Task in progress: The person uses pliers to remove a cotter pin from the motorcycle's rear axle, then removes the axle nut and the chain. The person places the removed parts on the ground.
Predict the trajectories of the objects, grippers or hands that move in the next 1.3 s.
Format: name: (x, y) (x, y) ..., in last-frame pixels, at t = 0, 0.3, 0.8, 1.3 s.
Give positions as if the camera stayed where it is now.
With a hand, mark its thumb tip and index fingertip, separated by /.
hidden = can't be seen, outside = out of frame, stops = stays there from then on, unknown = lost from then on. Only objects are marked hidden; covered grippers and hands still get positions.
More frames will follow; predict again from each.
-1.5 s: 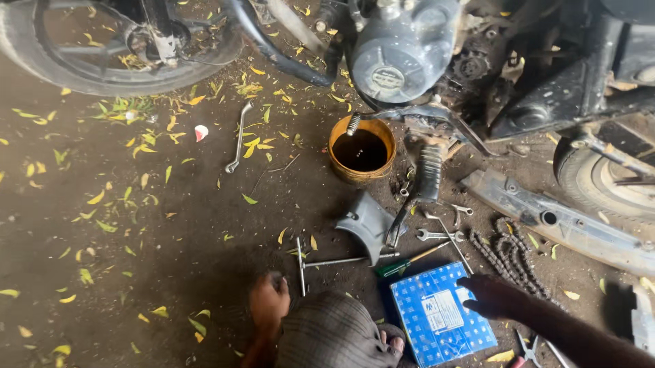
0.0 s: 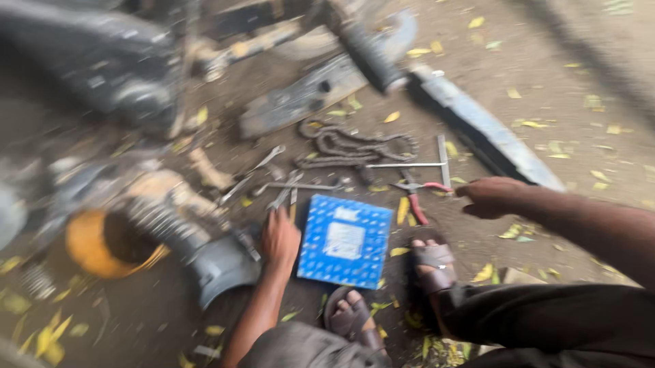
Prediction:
L-shaped metal socket wrench: (299, 186) (299, 186) (318, 191) (406, 176)
left hand: (288, 223)/(282, 213) (278, 205)/(276, 209) (301, 215)/(292, 214) (374, 213)/(363, 215)
right hand: (465, 214)/(458, 197) (475, 226)/(470, 210) (486, 229)/(478, 213) (387, 235)/(384, 225)

